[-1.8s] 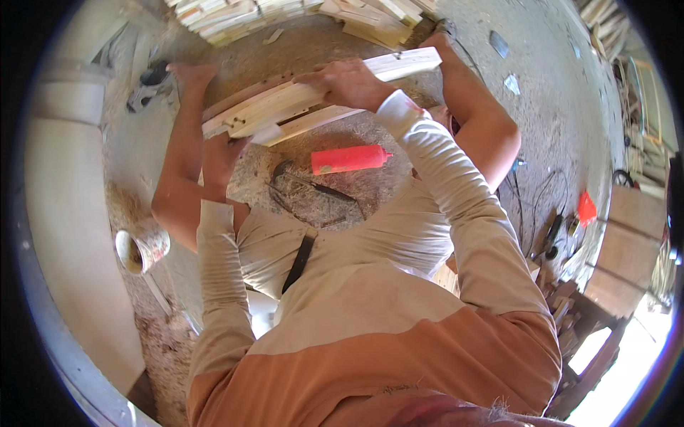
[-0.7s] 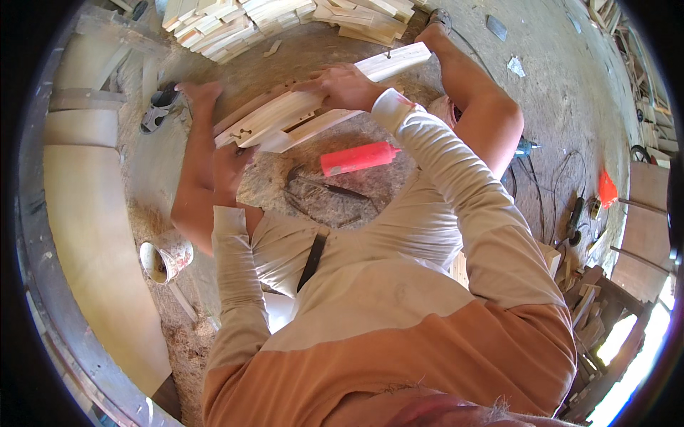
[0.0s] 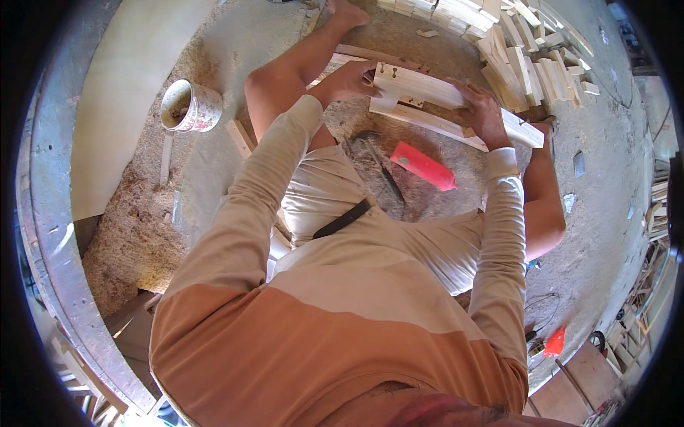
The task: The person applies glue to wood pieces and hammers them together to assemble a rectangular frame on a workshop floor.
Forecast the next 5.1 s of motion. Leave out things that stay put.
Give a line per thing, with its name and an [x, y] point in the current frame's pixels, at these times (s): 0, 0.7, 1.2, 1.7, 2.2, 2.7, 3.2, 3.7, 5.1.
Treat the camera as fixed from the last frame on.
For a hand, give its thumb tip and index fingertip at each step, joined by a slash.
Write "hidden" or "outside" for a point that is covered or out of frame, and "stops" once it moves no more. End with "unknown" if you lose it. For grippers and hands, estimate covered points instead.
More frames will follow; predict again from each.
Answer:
light wooden frame assembly: [444, 94] [445, 94] [446, 93] [447, 94] [447, 94] [451, 98] [454, 98] stops
claw hammer with black grip: [382, 165] [382, 165] [382, 165] [382, 165] [382, 165] [379, 163] [383, 160] [483, 97] [444, 112]
left hand: [379, 96]/[385, 72] [381, 92]/[389, 74] [379, 93]/[386, 74] [379, 97]/[375, 80] [392, 94]/[396, 76] stops
right hand: [459, 109]/[452, 79] [460, 110]/[453, 79] [459, 109]/[452, 78] [458, 108]/[452, 78] [460, 109]/[453, 80] [386, 168]/[389, 162] [386, 175]/[390, 174] [462, 142]/[474, 141] [450, 139]/[460, 134]

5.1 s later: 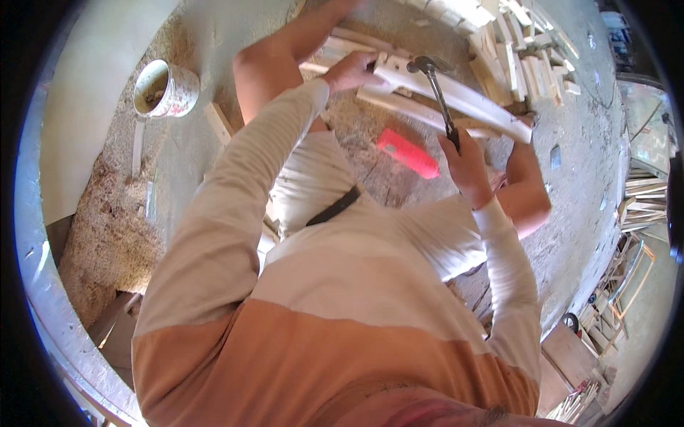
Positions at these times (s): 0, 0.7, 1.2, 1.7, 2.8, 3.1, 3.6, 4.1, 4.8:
light wooden frame assembly: [449, 94] [443, 88] [445, 87] [447, 88] [441, 88] [445, 90] [440, 85] [446, 90] [431, 87]
claw hammer with black grip: [441, 105] [489, 78] [457, 98] [551, 129] [533, 126] [530, 128] [533, 126] [531, 136] [534, 141]
left hand: [385, 83]/[389, 63] [381, 86]/[385, 64] [385, 79]/[388, 61] [394, 86]/[386, 57] [391, 83]/[376, 59] [375, 91]/[349, 80] [515, 119]/[513, 112] [486, 117]/[499, 102] [492, 126]/[504, 114]
right hand: [446, 132]/[454, 127] [472, 117]/[481, 122] [446, 129]/[456, 134] [535, 129]/[535, 126] [516, 126]/[520, 125] [511, 126]/[516, 123] [509, 122]/[517, 122] [508, 126]/[517, 122] [511, 135]/[519, 129]

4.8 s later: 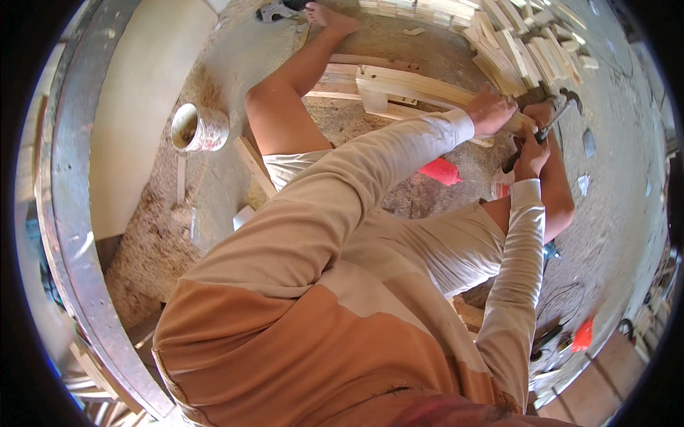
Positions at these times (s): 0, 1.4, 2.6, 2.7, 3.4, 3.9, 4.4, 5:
claw hammer with black grip: [549, 125] [538, 70] outside outside [482, 11] [431, 56] [399, 47] [398, 45]
left hand: [502, 118]/[512, 103] [376, 91]/[380, 73] [372, 91]/[374, 75] [372, 91]/[375, 73] [375, 91]/[380, 71] [382, 93]/[382, 69] [386, 96]/[385, 77] [392, 93]/[391, 73]
right hand: [525, 124]/[534, 116] [516, 84]/[511, 90] [436, 84]/[443, 77] [451, 57]/[457, 48] [462, 62]/[467, 60] [430, 76]/[440, 86] [404, 60]/[422, 62] [404, 56]/[423, 55]

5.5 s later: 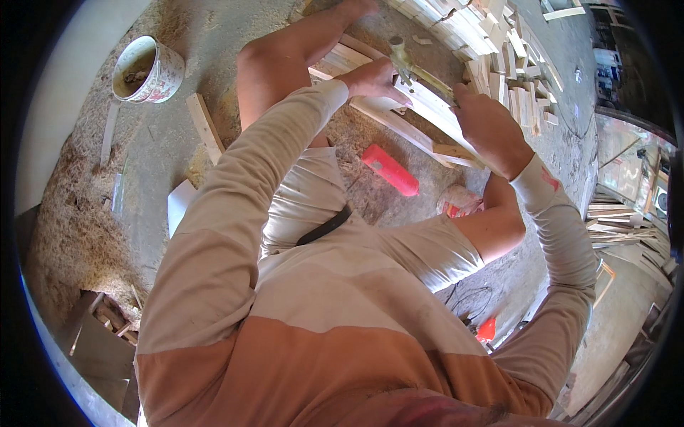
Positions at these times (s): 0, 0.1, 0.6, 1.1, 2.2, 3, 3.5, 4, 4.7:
claw hammer with black grip: [438, 85] [438, 91] [428, 102] [505, 103] [621, 216] [575, 222] [529, 198] [533, 217] [514, 209]
left hand: [409, 107]/[415, 80] [412, 109]/[419, 81] [414, 100]/[413, 81] [390, 104]/[404, 85] [394, 101]/[407, 80] [398, 105]/[409, 85] [383, 89]/[391, 70] [434, 115]/[441, 81] [463, 136]/[473, 110]
right hand: [461, 112]/[464, 105] [462, 118]/[464, 112] [438, 133]/[443, 124] [480, 117]/[490, 118] [599, 188]/[589, 180] [538, 185]/[516, 180] [495, 201]/[491, 208] [513, 211]/[507, 217] [501, 208]/[495, 214]

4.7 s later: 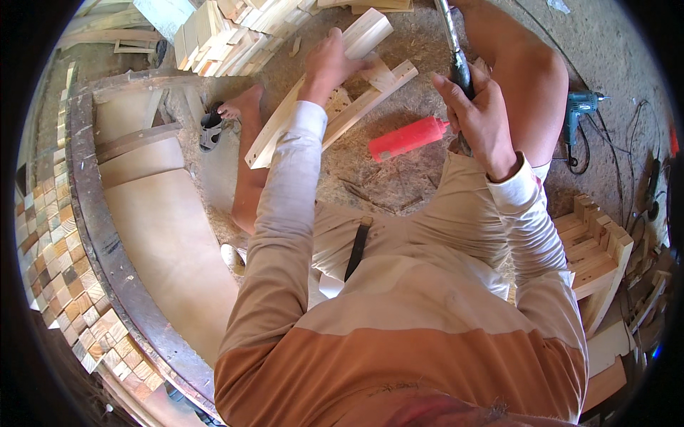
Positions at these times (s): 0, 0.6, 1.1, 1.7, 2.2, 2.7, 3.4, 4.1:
light wooden frame assembly: [326, 98] [332, 86] [328, 88] [332, 98] [310, 109] [306, 106] [314, 94] [311, 95]
claw hammer with black grip: [454, 48] [438, 11] [374, 8] [316, 32] [319, 25] [346, 18] [388, 24] outside
left hand: [369, 63]/[340, 42] [369, 74]/[363, 49] [366, 70]/[366, 46] [364, 70]/[360, 50] [374, 73]/[342, 51] [368, 69]/[341, 57] [364, 66]/[339, 53] [366, 66]/[341, 48]
right hand: [436, 79]/[448, 90] [421, 36]/[428, 42] [377, 31]/[388, 17] [339, 50]/[343, 37] [338, 44]/[342, 28] [353, 41]/[367, 32] [395, 50]/[409, 44] outside

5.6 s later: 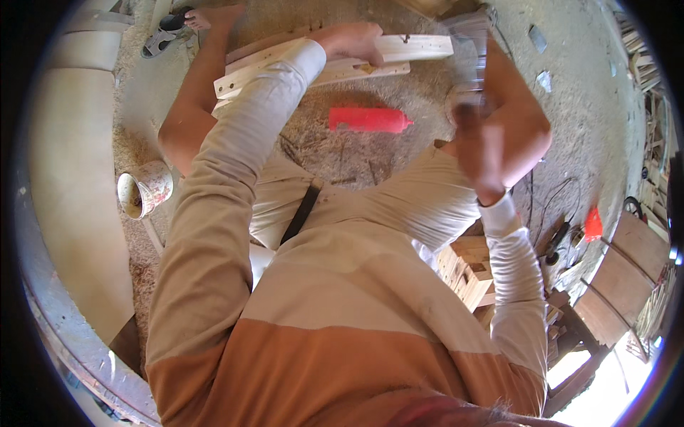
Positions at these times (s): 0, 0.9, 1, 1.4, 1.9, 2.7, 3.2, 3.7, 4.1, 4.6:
light wooden frame assembly: [333, 59] [325, 69] [328, 71] [322, 69] [327, 67] [336, 71] stops
claw hammer with black grip: [469, 75] [608, 155] [602, 144] [570, 101] [502, 74] [453, 67] [424, 68] [422, 67] [418, 65] [422, 59]
thin metal nail punch: [291, 151] [291, 151] [291, 151] [291, 151] [291, 151] [291, 151] [298, 151] [304, 151] [310, 152] [384, 43]
left hand: [375, 62]/[373, 45] [374, 61]/[367, 46] [374, 65]/[367, 50] [368, 62]/[360, 48] [371, 55]/[366, 40] [359, 81]/[345, 52] [320, 145]/[319, 140] [318, 135]/[318, 134] [318, 148]/[323, 145] [378, 43]/[369, 41]
right hand: [461, 104]/[467, 102] [610, 140]/[595, 121] [658, 184]/[638, 153] [555, 97]/[526, 105] [475, 93]/[469, 108] [436, 72]/[437, 80] [410, 75]/[422, 80] [410, 79]/[425, 83] [410, 80]/[424, 82] [414, 79]/[418, 92]

